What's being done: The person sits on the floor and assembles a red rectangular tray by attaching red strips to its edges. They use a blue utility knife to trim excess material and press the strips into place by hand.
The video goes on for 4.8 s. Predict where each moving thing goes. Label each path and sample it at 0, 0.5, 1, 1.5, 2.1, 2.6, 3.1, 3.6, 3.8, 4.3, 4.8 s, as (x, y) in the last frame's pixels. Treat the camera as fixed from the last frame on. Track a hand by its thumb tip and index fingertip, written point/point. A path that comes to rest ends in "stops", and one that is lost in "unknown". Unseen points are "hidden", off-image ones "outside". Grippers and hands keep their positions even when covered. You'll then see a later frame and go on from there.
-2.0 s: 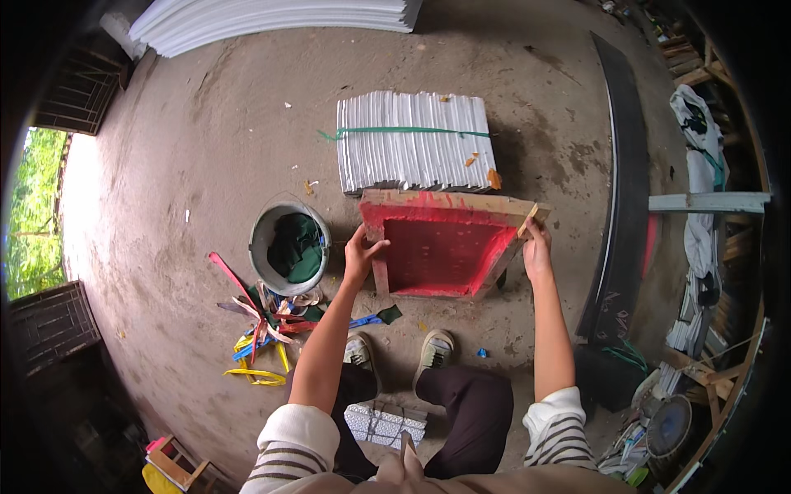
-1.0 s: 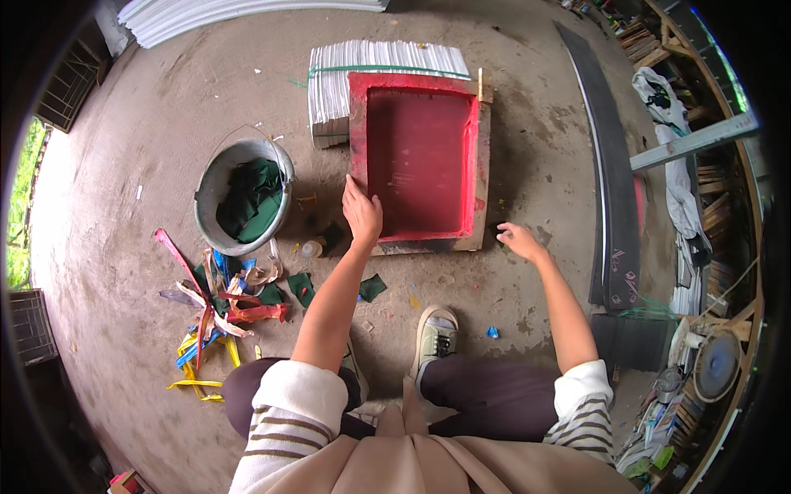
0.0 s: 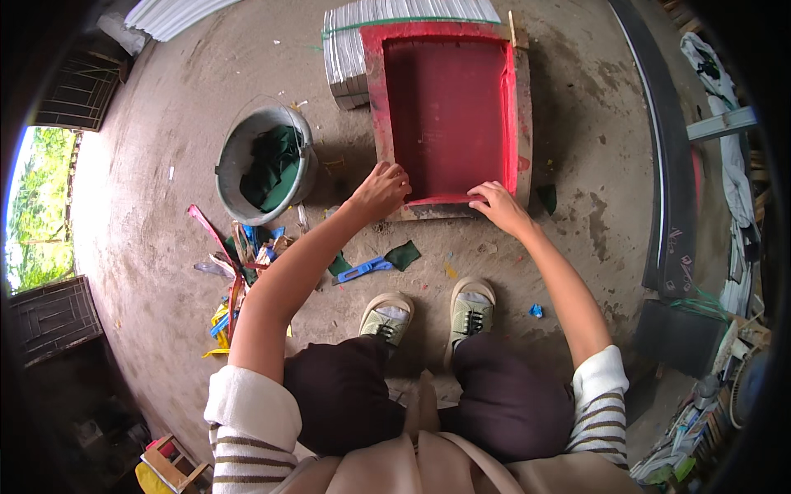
left hand: (401, 200)/(407, 192) (413, 206)/(417, 191) (422, 220)/(428, 199) (425, 221)/(433, 197) (453, 164)/(451, 146) (503, 55)/(497, 52) (499, 53)/(492, 55) stops
right hand: (472, 204)/(472, 192) (469, 210)/(470, 194) (471, 214)/(470, 196) (471, 215)/(469, 195) (501, 149)/(506, 136) (513, 76)/(531, 71) (510, 76)/(528, 73) (510, 77)/(529, 74) (508, 80)/(529, 73) stops

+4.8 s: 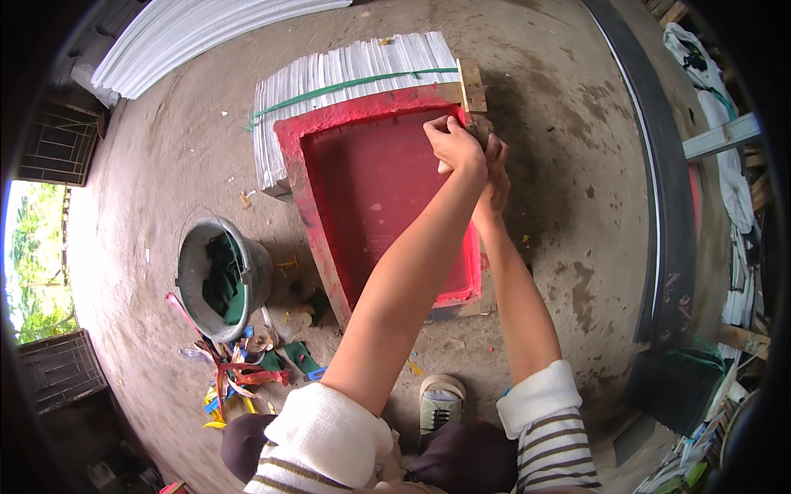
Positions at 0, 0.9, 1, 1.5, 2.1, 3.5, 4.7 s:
left hand: (451, 119)/(446, 122) (449, 120)/(447, 126) (447, 116)/(447, 123) (446, 115)/(444, 120) (447, 122)/(425, 121) (451, 147)/(443, 137) (354, 297)/(331, 265)
right hand: (464, 156)/(491, 137) (464, 161)/(488, 141) (464, 160)/(489, 139) (466, 155)/(489, 137) (464, 150)/(489, 136) (465, 148)/(493, 134) (472, 268)/(500, 237)

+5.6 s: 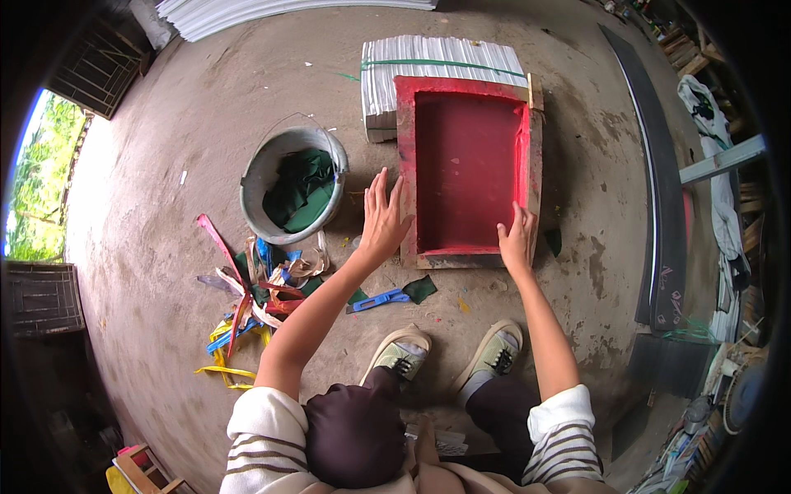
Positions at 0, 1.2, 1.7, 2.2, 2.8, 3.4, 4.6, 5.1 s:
gray bucket with green cloth scraps: (293, 184) (311, 137) stops
left hand: (405, 216)/(397, 176) (301, 172)/(293, 176) (392, 225)/(377, 193) (402, 239)/(390, 205) (403, 235)/(389, 207) (408, 186)/(390, 177) (434, 248)/(440, 240) (447, 247)/(446, 243)
right hand: (498, 225)/(514, 201) (350, 154)/(373, 146) (431, 249)/(434, 238) (412, 255)/(423, 244) (415, 241)/(428, 231) (416, 240)/(417, 236) (491, 247)/(493, 236) (486, 252)/(486, 244)

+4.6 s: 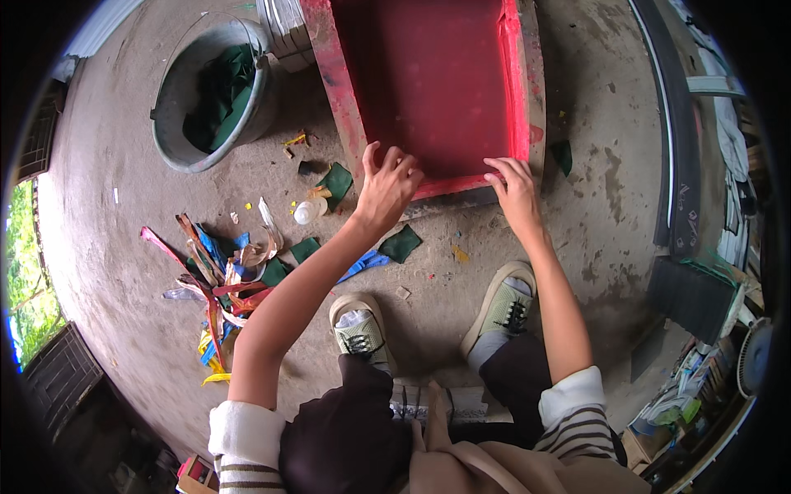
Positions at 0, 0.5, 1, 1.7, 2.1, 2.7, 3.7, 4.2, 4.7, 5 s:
blue utility knife: (363, 263) (363, 263) (363, 263) (363, 263) (363, 263) (363, 263) (495, 194) (494, 185) (483, 195) (481, 195)
left hand: (409, 188)/(415, 177) (426, 183)/(424, 178) (444, 213)/(446, 181) (441, 214)/(447, 181) (366, 198)/(380, 168) (355, 257)/(353, 233) (405, 184)/(397, 162) (398, 165)/(403, 157) stops
right hand: (484, 176)/(485, 160) (478, 182)/(477, 172) (532, 183)/(530, 175) (507, 175)/(518, 167) (540, 168)/(541, 145) (502, 238)/(499, 215) (507, 215)/(511, 210) (514, 199)/(508, 182) (514, 199)/(502, 188) (513, 201)/(502, 191)

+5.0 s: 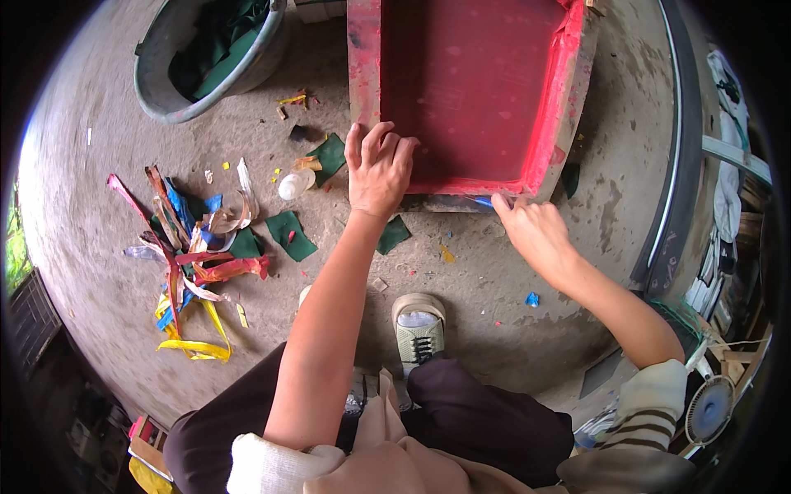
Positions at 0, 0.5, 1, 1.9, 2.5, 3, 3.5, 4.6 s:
right hand: (518, 215)/(509, 202) (507, 222)/(502, 205) (504, 214)/(498, 203) (501, 211)/(493, 196) (492, 205)/(494, 200) (490, 208)/(491, 198) (484, 199)/(489, 200) (486, 198)/(489, 194)

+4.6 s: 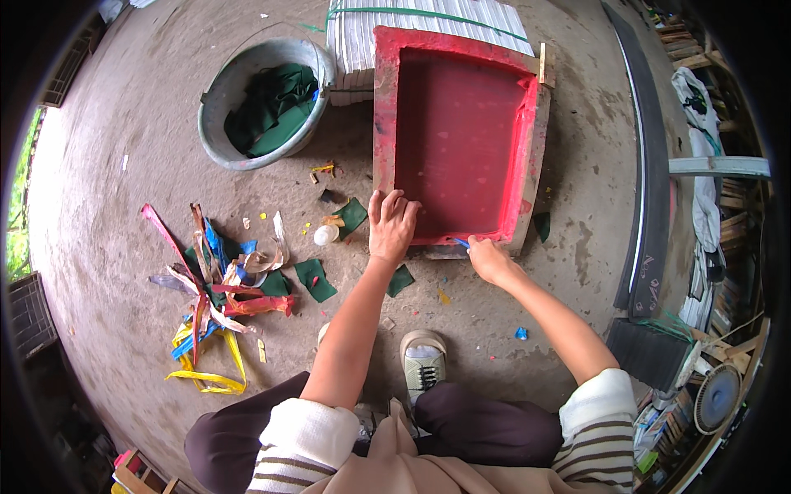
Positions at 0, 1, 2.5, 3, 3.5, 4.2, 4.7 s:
blue utility knife: (463, 243) (470, 248) (461, 245) (460, 243) (466, 242) (497, 283) (399, 277)
left hand: (413, 214)/(416, 206) (412, 213)/(417, 206) (414, 216)/(420, 210) (412, 214)/(418, 206) (413, 213)/(419, 205) (354, 236)/(361, 221) (326, 256)/(327, 241)
right hand: (473, 248)/(476, 245) (492, 255)/(486, 244) (468, 251)/(468, 244) (475, 254)/(475, 246) (470, 249)/(477, 246) (505, 267)/(514, 251) (418, 269)/(418, 256)

